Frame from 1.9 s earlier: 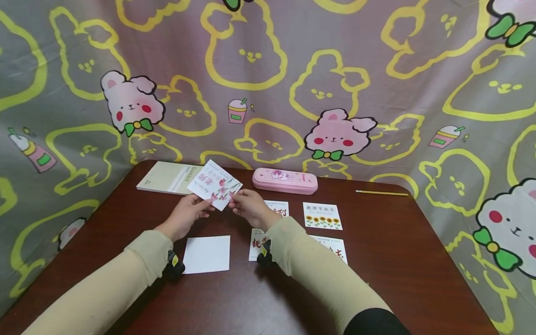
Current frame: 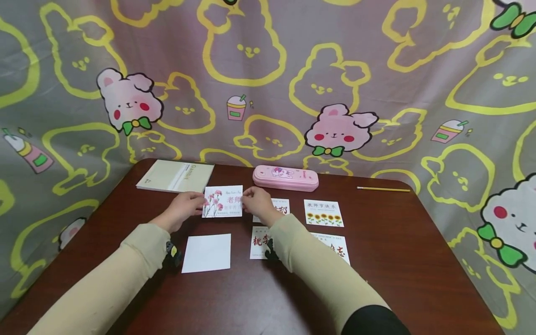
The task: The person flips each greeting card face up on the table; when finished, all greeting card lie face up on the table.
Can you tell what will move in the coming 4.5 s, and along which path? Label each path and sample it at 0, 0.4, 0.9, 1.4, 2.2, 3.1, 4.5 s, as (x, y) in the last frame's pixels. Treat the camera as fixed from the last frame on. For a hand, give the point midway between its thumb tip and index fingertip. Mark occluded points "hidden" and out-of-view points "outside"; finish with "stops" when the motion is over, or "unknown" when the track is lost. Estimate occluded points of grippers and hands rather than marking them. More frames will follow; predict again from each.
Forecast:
greeting card with plum blossoms: (207, 252) (207, 252) (207, 252) (207, 252) (208, 252) (215, 247) (220, 220)
left hand: (203, 198) (205, 202) (209, 203) (207, 204) (216, 249) (221, 249) (214, 228)
right hand: (241, 199) (237, 204) (237, 204) (237, 206) (231, 230) (226, 234) (239, 212)

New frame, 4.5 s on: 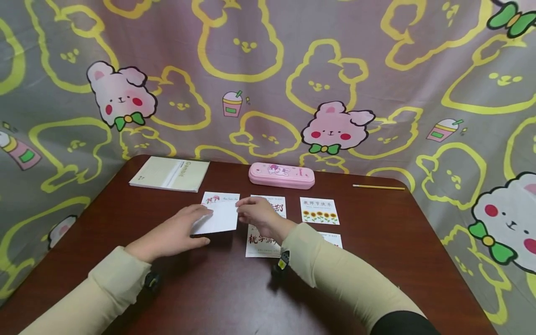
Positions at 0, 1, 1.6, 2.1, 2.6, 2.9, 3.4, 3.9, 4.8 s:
greeting card with plum blossoms: (215, 219) (219, 207) (211, 240) (217, 197) (216, 209) (217, 217) (212, 228) (211, 235) (211, 239)
left hand: (210, 226) (198, 205) (208, 216) (194, 197) (195, 203) (197, 216) (193, 226) (193, 233) (193, 236)
right hand: (235, 210) (239, 212) (225, 220) (236, 209) (237, 214) (237, 216) (232, 222) (230, 234) (232, 235)

